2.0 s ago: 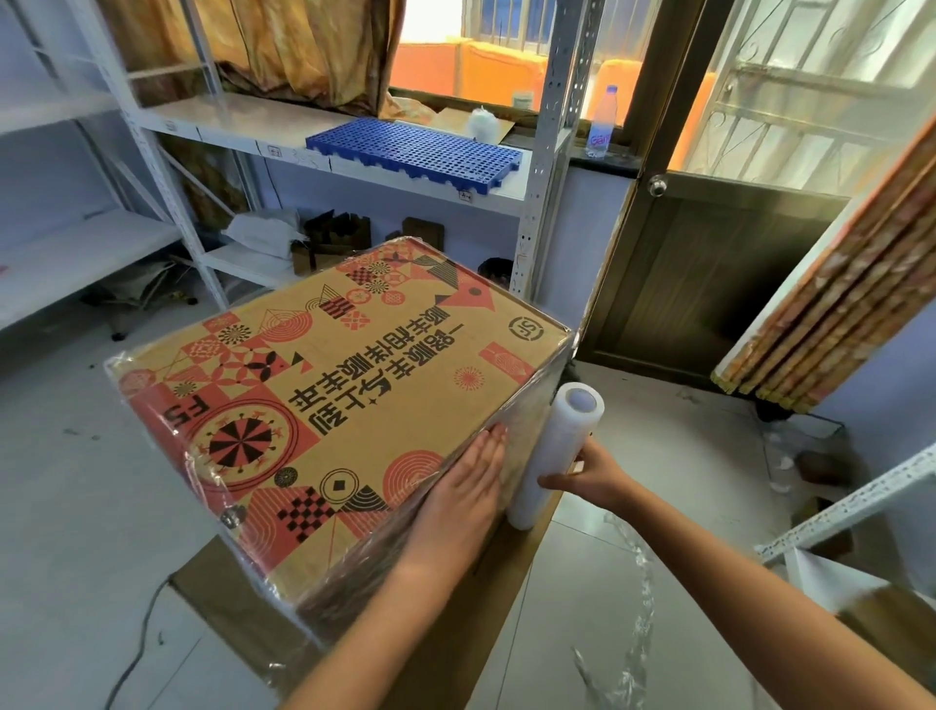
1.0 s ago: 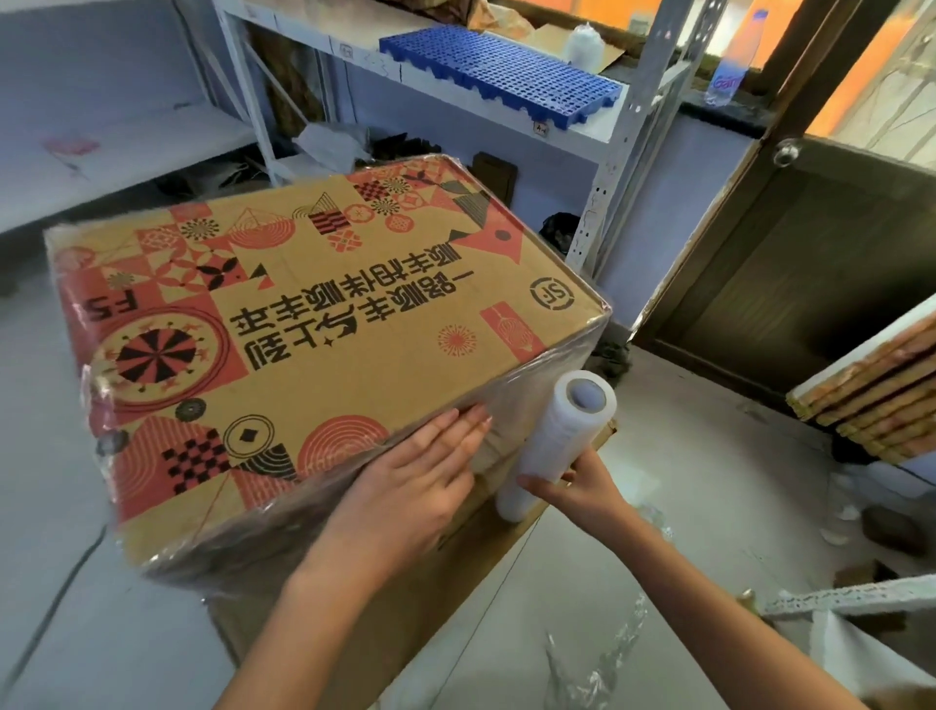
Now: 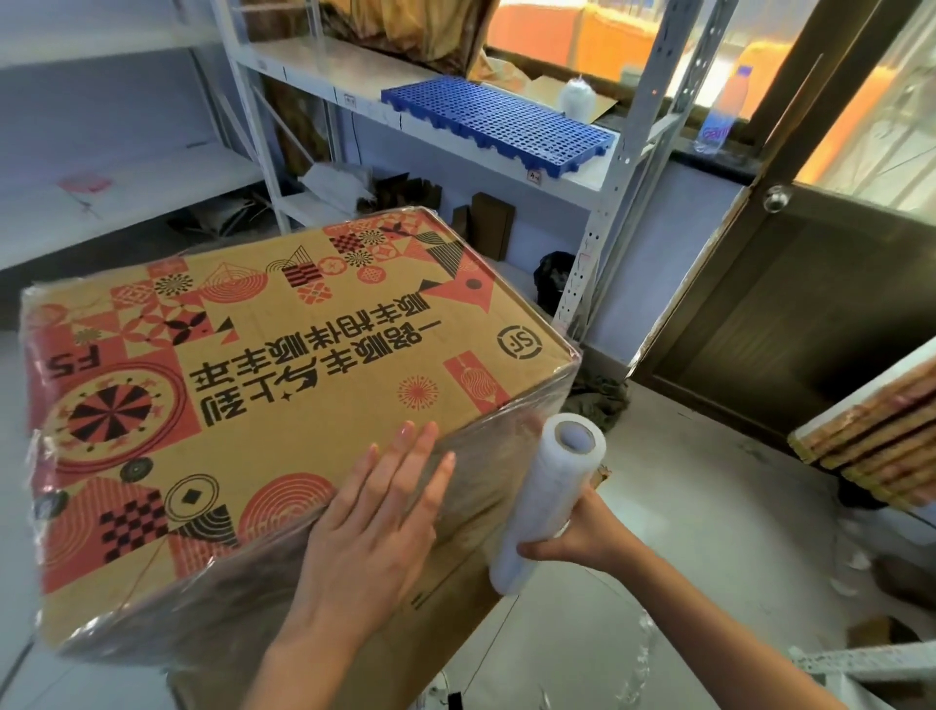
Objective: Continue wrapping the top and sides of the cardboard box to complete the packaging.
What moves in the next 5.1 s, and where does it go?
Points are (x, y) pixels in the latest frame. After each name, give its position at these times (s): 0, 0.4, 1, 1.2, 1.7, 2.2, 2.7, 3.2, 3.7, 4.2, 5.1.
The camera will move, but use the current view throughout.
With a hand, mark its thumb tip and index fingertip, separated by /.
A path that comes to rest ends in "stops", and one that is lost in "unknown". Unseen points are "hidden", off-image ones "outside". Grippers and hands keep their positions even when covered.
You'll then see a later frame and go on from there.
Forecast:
printed cardboard box wrapped in film: (292, 417) (257, 361) (245, 325) (240, 320) (238, 337) (229, 386) (230, 386) (224, 400) (227, 389) (215, 379) (214, 390)
roll of clear stretch film: (546, 505) (543, 422) (507, 343) (495, 343) (492, 337) (522, 318) (503, 325) (489, 321) (507, 316) (505, 307) (513, 315)
left hand: (418, 507)/(440, 444) (396, 408)/(403, 364) (334, 300)/(343, 273) (335, 291)/(328, 266) (319, 260)/(307, 234) (296, 189)/(279, 156) (387, 312)/(380, 248) (391, 352)/(374, 295) (389, 347)/(370, 288) (391, 334)/(362, 284) (451, 391)/(436, 340)
right hand: (512, 545)/(525, 457) (499, 459)/(517, 405) (471, 380)/(488, 322) (459, 380)/(474, 326) (460, 370)/(476, 322) (496, 339)/(496, 295) (475, 339)/(479, 304) (469, 344)/(476, 294) (468, 336)/(512, 296) (467, 294)/(480, 276) (489, 333)/(493, 278)

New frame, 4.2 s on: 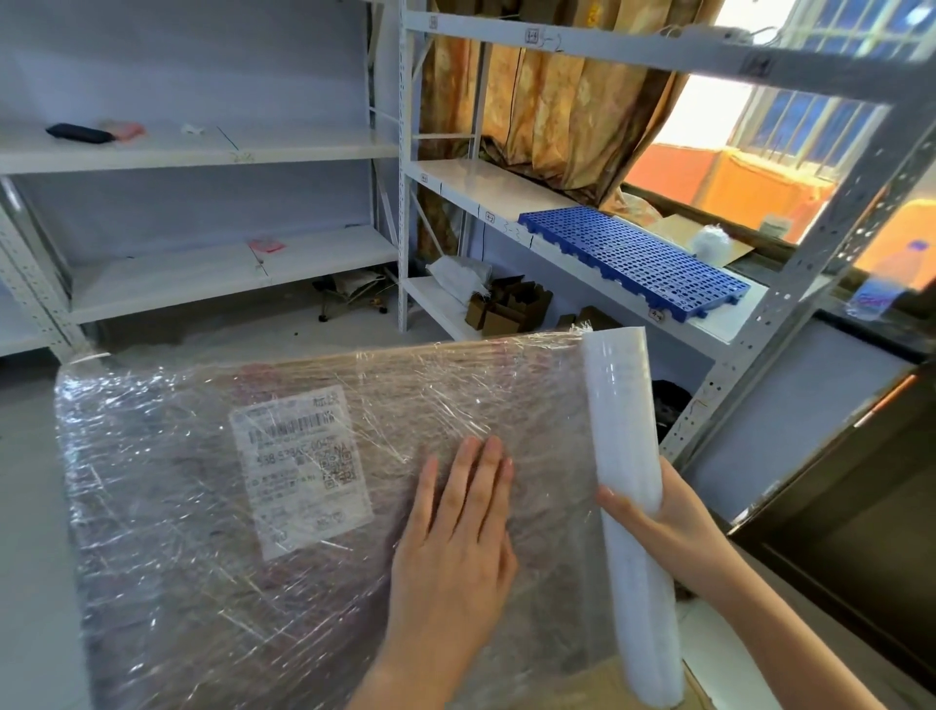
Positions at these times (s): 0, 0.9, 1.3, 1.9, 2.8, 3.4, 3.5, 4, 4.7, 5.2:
printed cardboard box wrapped in film: (336, 527) (330, 528) (327, 530) (333, 528) (339, 534) (351, 537) (351, 531) (368, 513) (378, 504) (360, 527)
roll of clear stretch film: (633, 512) (640, 524) (639, 522) (661, 512) (654, 518) (657, 529) (657, 527) (668, 529) (638, 508) (645, 516)
left hand: (508, 518)/(489, 453) (554, 589)/(548, 523) (552, 599)/(552, 533) (557, 595)/(553, 530) (619, 622)/(617, 552) (600, 443)/(594, 367) (597, 440)/(583, 364) (593, 403)/(547, 369) (590, 418)/(571, 370) (584, 553)/(591, 480)
right hand: (597, 495)/(605, 459) (613, 544)/(621, 467) (625, 529)/(652, 472) (631, 542)/(662, 446) (631, 516)/(615, 467) (638, 524)/(616, 479) (636, 523)/(615, 478) (657, 539)/(637, 465) (623, 480)/(590, 449) (621, 494)/(590, 475)

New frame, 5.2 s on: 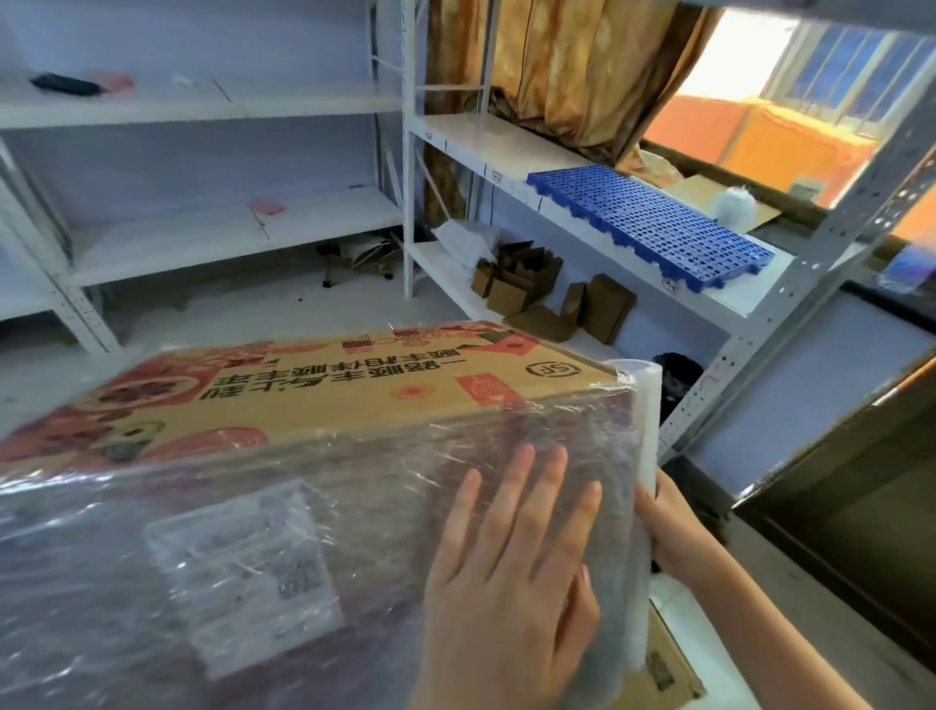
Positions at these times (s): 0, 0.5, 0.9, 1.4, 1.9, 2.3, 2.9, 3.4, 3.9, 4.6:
printed cardboard box wrapped in film: (322, 520) (335, 532) (327, 542) (325, 543) (401, 502) (400, 502) (403, 505) (418, 496) (417, 487) (425, 494)
roll of clear stretch film: (642, 505) (654, 515) (672, 512) (686, 489) (743, 477) (736, 507) (726, 563) (752, 579) (763, 580) (770, 570)
left hand: (568, 552)/(580, 473) (552, 546)/(557, 475) (578, 587)/(504, 441) (570, 576)/(499, 476) (627, 576)/(572, 478) (630, 625)/(581, 532) outside/(573, 611) (745, 655)/(730, 587) (737, 602)/(722, 594) (733, 602)/(714, 599)
right hand: (616, 483)/(586, 458) (629, 513)/(589, 479) (643, 528)/(595, 491) (663, 559)/(604, 518) (721, 569)/(661, 507) (677, 553)/(656, 515) (677, 616)/(657, 553) (703, 612)/(703, 541) (717, 592)/(738, 523) (730, 578)/(747, 529)

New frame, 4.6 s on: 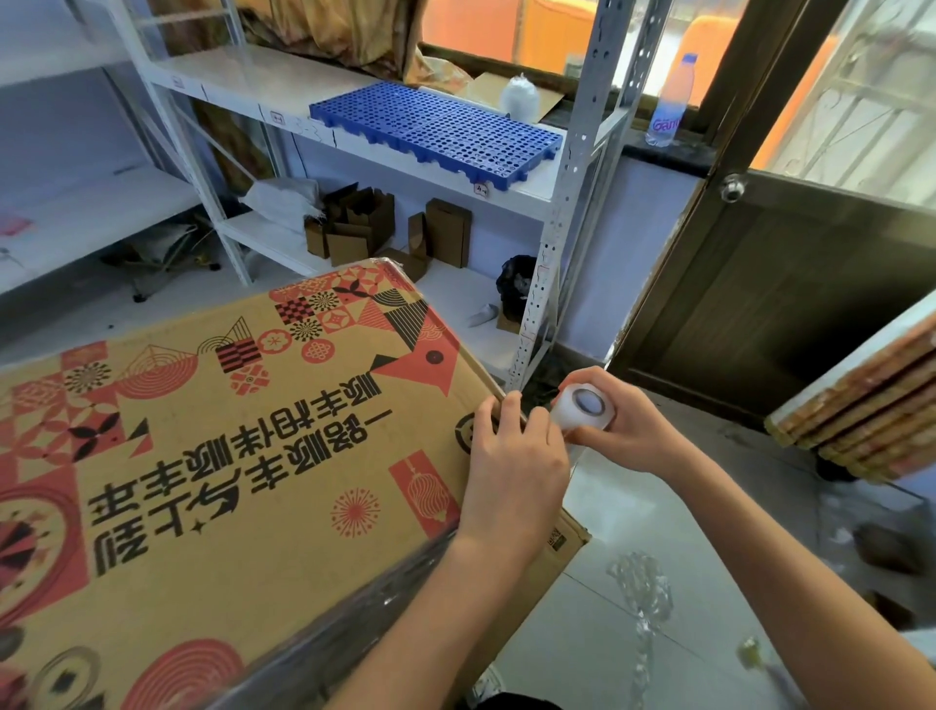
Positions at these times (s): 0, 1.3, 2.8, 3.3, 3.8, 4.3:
printed cardboard box wrapped in film: (234, 483) (233, 484) (253, 494) (271, 499) (258, 493) (238, 488)
roll of clear stretch film: (581, 411) (584, 401) (596, 418) (586, 419) (589, 446) (590, 445)
left hand: (551, 451)/(538, 455) (559, 419)/(550, 413) (595, 430)/(568, 432) (612, 458)/(605, 457) (572, 451)/(558, 427) (563, 439)/(549, 427)
right hand: (556, 431)/(556, 386) (549, 414)/(566, 368) (568, 432)/(581, 397) (563, 444)/(574, 400) (557, 494)/(542, 436) (560, 479)/(558, 434)

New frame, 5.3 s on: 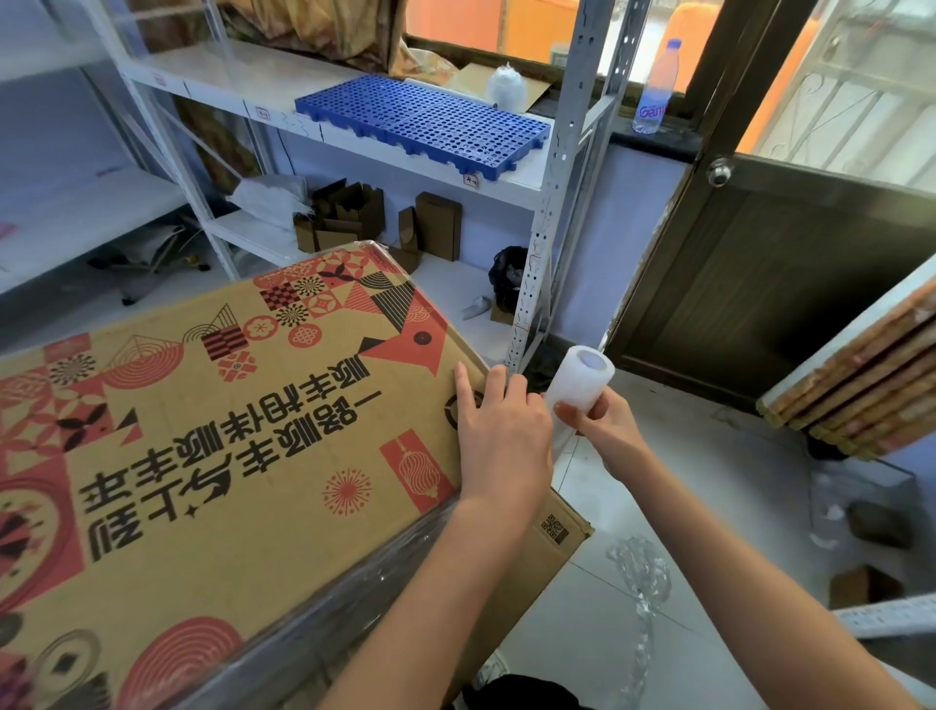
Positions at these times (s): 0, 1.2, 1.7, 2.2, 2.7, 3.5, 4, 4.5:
roll of clear stretch film: (570, 398) (581, 409) (551, 422) (525, 402) (565, 439) (597, 430) (616, 423) (653, 409)
left hand: (548, 414)/(532, 399) (540, 419)/(524, 403) (543, 420)/(527, 409) (548, 418)/(533, 405) (553, 435)/(533, 420) (559, 442)/(537, 428) (556, 467)/(541, 461) (549, 458)/(532, 445)
right hand: (554, 402)/(561, 382) (580, 360)/(598, 381) (546, 370)/(556, 376) (504, 431)/(515, 407) (547, 409)/(573, 416) (590, 397)/(618, 420) (605, 389)/(636, 405) (648, 376)/(689, 398)

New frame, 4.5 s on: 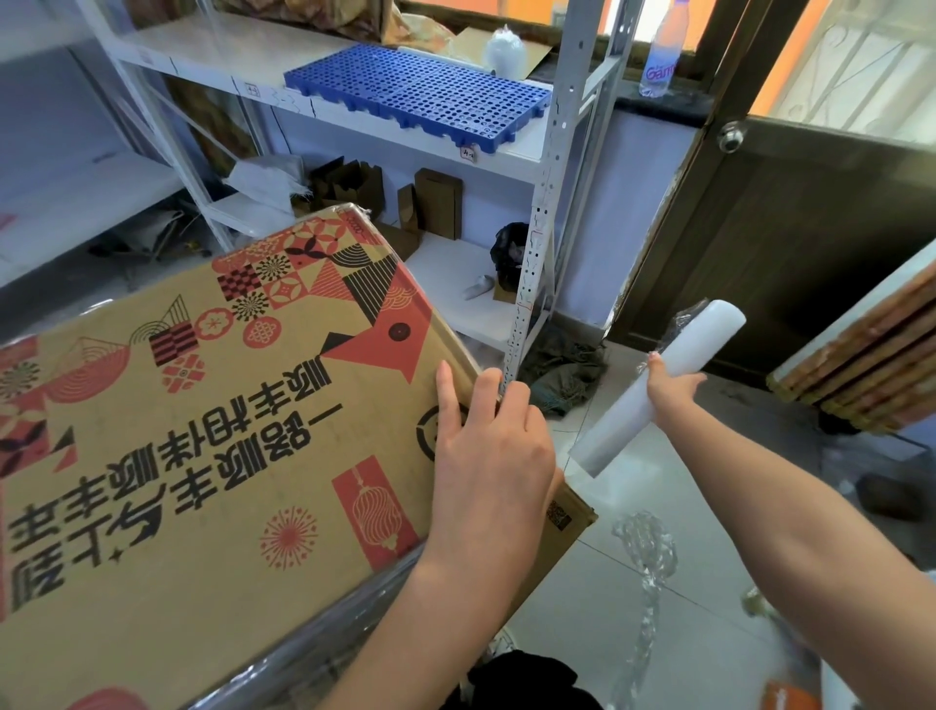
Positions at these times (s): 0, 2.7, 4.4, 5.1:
printed cardboard box wrapped in film: (197, 476) (278, 462) (285, 451) (270, 464)
roll of clear stretch film: (657, 388) hidden (568, 569) (572, 572)
left hand: (540, 443)/(524, 430) (552, 486)/(541, 468) (478, 553)/(495, 499) (557, 535)/(570, 481)
right hand: (651, 355)/(694, 376) (536, 477)/(525, 473) (498, 538)/(506, 514) (503, 559)/(505, 542)

